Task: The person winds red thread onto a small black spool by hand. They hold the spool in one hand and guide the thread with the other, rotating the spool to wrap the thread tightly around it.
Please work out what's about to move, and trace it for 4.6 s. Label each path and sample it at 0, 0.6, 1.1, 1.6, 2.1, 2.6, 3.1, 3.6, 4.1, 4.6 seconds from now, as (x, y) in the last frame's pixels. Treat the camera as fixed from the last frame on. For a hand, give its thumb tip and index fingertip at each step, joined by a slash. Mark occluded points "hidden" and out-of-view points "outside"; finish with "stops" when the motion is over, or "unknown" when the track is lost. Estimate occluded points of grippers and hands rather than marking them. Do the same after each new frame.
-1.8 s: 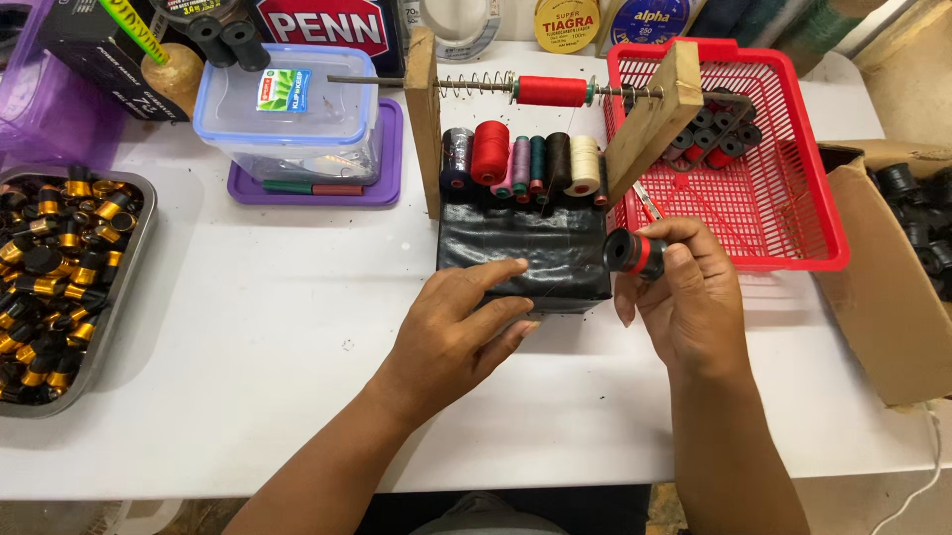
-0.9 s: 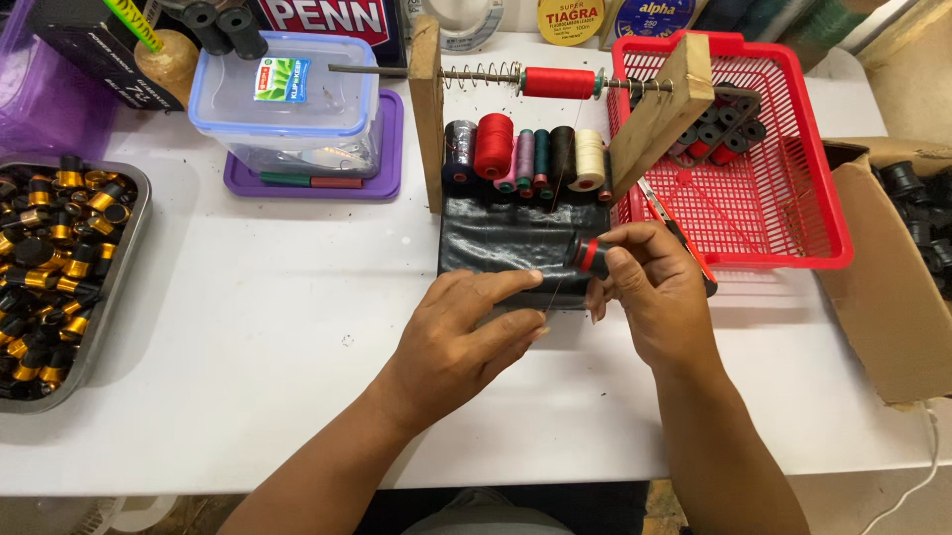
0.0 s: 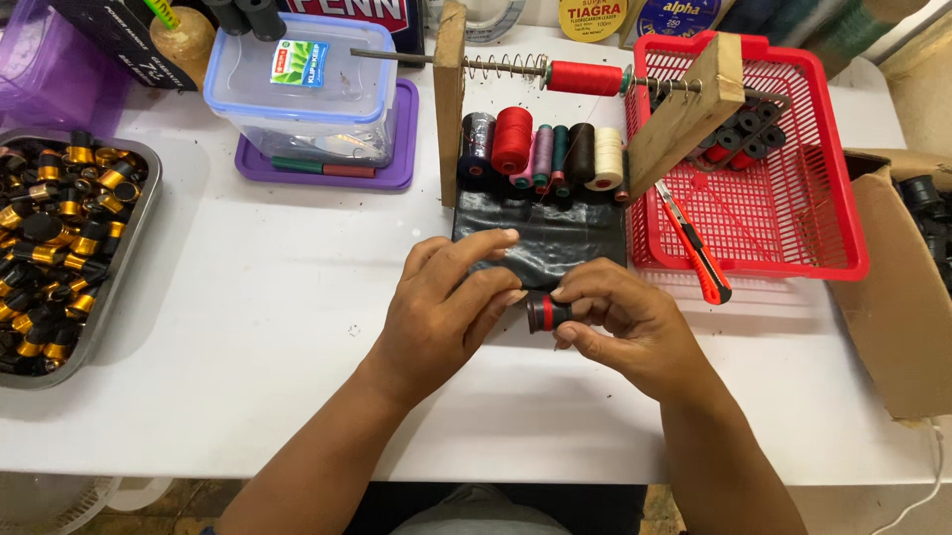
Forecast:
small black spool with red thread band: (549, 312) (571, 343) (656, 279) (637, 249) (592, 261) (561, 286) (553, 297) (545, 312) (545, 345) (649, 362)
left hand: (518, 288)/(515, 287) (524, 299)/(522, 264) (553, 324)/(544, 286) (556, 328)/(557, 303) (554, 327)/(551, 317) (535, 308)/(531, 305) (528, 298)/(518, 295) (530, 297)/(514, 293) (524, 308)/(510, 285) (529, 306)/(523, 265)
right hand: (562, 330)/(558, 299) (584, 359)/(575, 323) (698, 284)/(668, 260) (670, 242)/(652, 235) (611, 260)/(607, 246) (574, 296)/(575, 271) (563, 313)/(561, 279) (554, 331)/(549, 295) (552, 358)/(541, 324) (683, 372)/(658, 334)

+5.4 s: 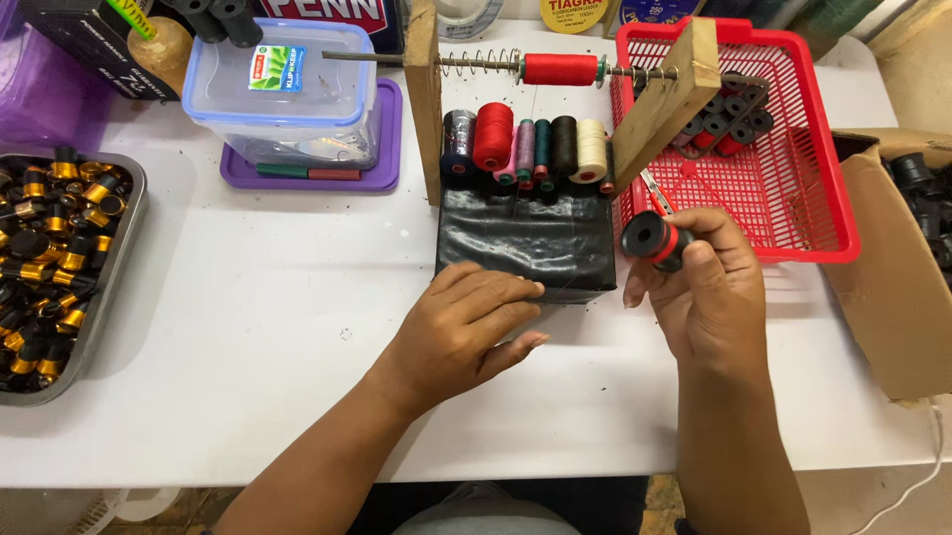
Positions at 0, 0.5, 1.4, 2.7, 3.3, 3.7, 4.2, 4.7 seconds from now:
small black spool with red thread band: (659, 242) (615, 239) (531, 312) (532, 316) (532, 317) (532, 320) (532, 315) (537, 331)
left hand: (546, 333)/(536, 318) (539, 324)/(549, 317) (495, 291)/(502, 284) (501, 277)/(505, 274) (504, 279)/(505, 277) (504, 280)/(506, 277) (496, 275)/(498, 269) (508, 285)/(508, 277)
right hand: (696, 251)/(673, 227) (634, 236)/(625, 221) (541, 332)/(537, 298) (543, 335)/(536, 301) (542, 340)/(536, 303) (542, 340)/(536, 306) (542, 336)/(536, 302) (550, 352)/(543, 318)

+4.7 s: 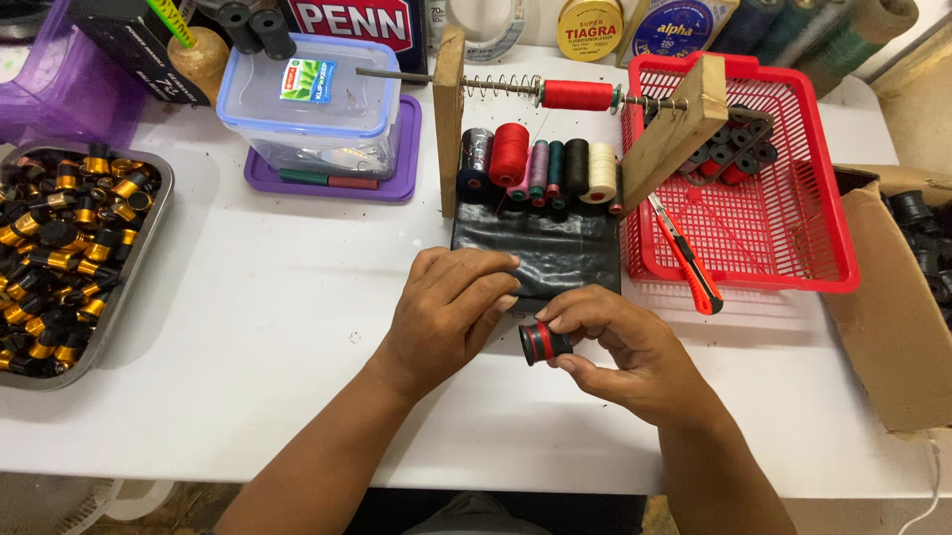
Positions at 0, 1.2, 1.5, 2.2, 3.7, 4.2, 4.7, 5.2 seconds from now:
small black spool with red thread band: (544, 342) (603, 264) (579, 273) (550, 303) (558, 318) stops
left hand: (518, 296)/(518, 288) (543, 326)/(549, 319) (541, 325)/(545, 322) (526, 304)/(526, 302) (543, 334)/(539, 295) (551, 348)/(540, 295) stops
right hand: (556, 362)/(551, 330) (627, 263)/(617, 247) (592, 278)/(591, 260) (559, 317)/(557, 282) (572, 330)/(562, 293) (570, 338)/(567, 286) (549, 351)/(551, 291) (561, 339)/(559, 299)

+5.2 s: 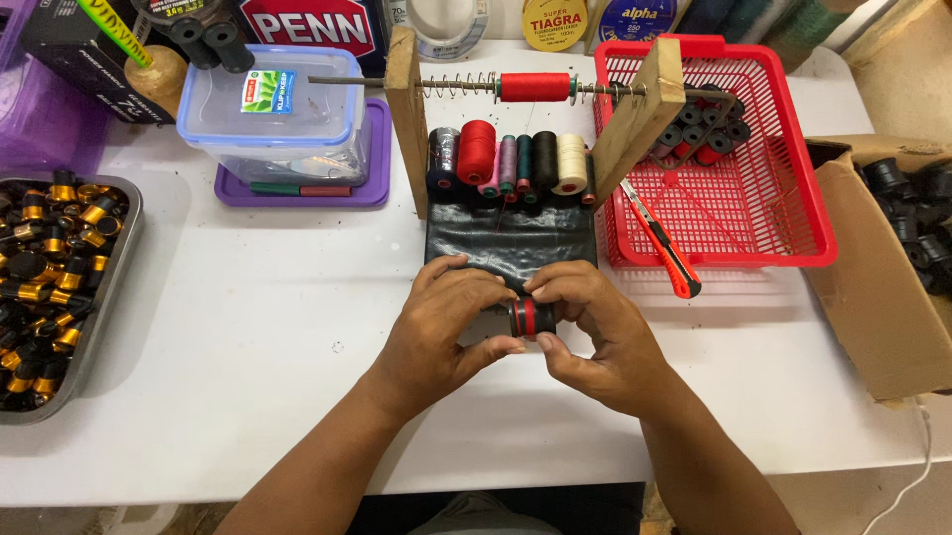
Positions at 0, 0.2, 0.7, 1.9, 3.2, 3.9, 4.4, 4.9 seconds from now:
left hand: (528, 346)/(516, 294) (528, 346)/(515, 294) (528, 346)/(518, 297) (529, 347)/(515, 302) (524, 338)/(522, 304) (518, 325)/(515, 306) (517, 322)/(516, 305) (521, 330)/(521, 303)
right hand: (536, 334)/(532, 294) (538, 333)/(531, 299) (543, 332)/(527, 301) (518, 335)/(514, 304) (525, 335)/(515, 306) (517, 333)/(524, 304) (518, 329)/(520, 304) (525, 332)/(522, 291)

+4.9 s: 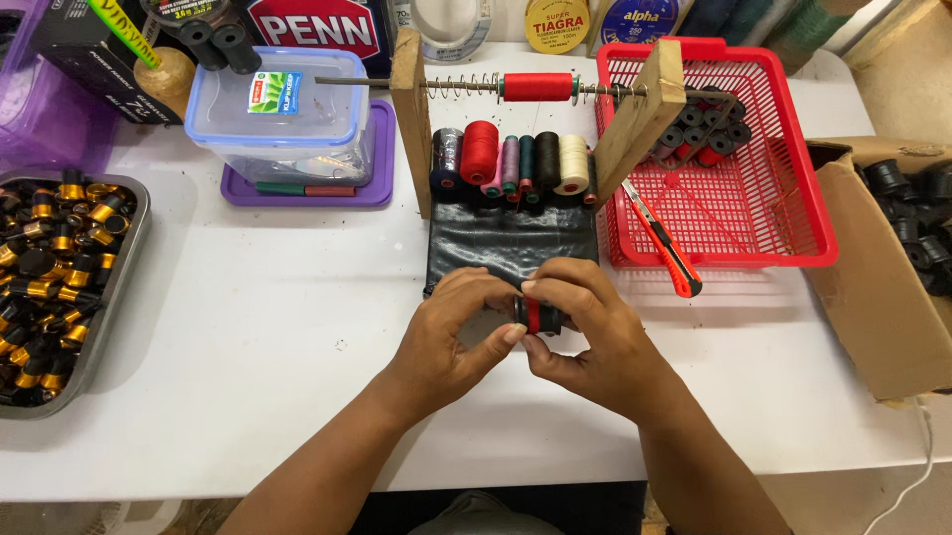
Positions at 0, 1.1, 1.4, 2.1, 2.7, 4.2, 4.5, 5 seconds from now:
small black spool with red thread band: (535, 315) (543, 313) (543, 314) (544, 316) (541, 313) (547, 322) (547, 324) (555, 326)
left hand: (523, 327)/(523, 302) (522, 334)/(527, 285) (520, 327)/(528, 285) (528, 336)/(527, 283) (525, 333)/(526, 284) (522, 339)/(541, 326) (522, 341)/(544, 326) (528, 342)/(550, 323)
right hand: (527, 330)/(524, 289) (536, 333)/(544, 276) (542, 326)/(532, 285) (538, 330)/(531, 301) (537, 333)/(528, 308) (552, 339)/(554, 299) (554, 339)/(546, 302) (556, 342)/(543, 306)

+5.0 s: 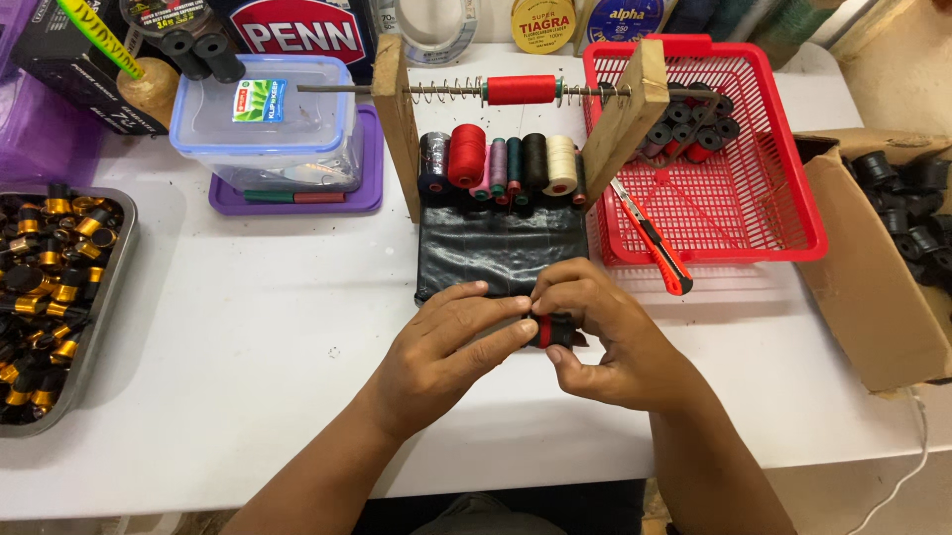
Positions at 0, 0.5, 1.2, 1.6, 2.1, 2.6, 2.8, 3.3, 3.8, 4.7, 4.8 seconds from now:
small black spool with red thread band: (546, 328) (548, 331) (535, 316) (536, 307) (543, 289) (524, 302) (516, 313) (523, 339) (603, 249) (510, 304) (508, 311)
left hand: (519, 346)/(539, 327) (523, 349)/(544, 330) (518, 341)/(517, 297) (519, 344)/(510, 273) (515, 327)/(518, 324) (495, 313)/(500, 312) (488, 305)/(493, 307) (492, 310)/(487, 302) (506, 324)/(516, 315) (472, 298)/(475, 295) (469, 293)/(472, 290)
right hand: (548, 345)/(533, 309) (550, 347)/(546, 318) (548, 334)/(541, 299) (554, 310)/(544, 289) (559, 286)/(550, 275) (539, 297)/(533, 286) (527, 311)/(522, 297) (535, 343)/(524, 318) (629, 251)/(618, 234) (525, 318)/(518, 289) (523, 324)/(515, 295)

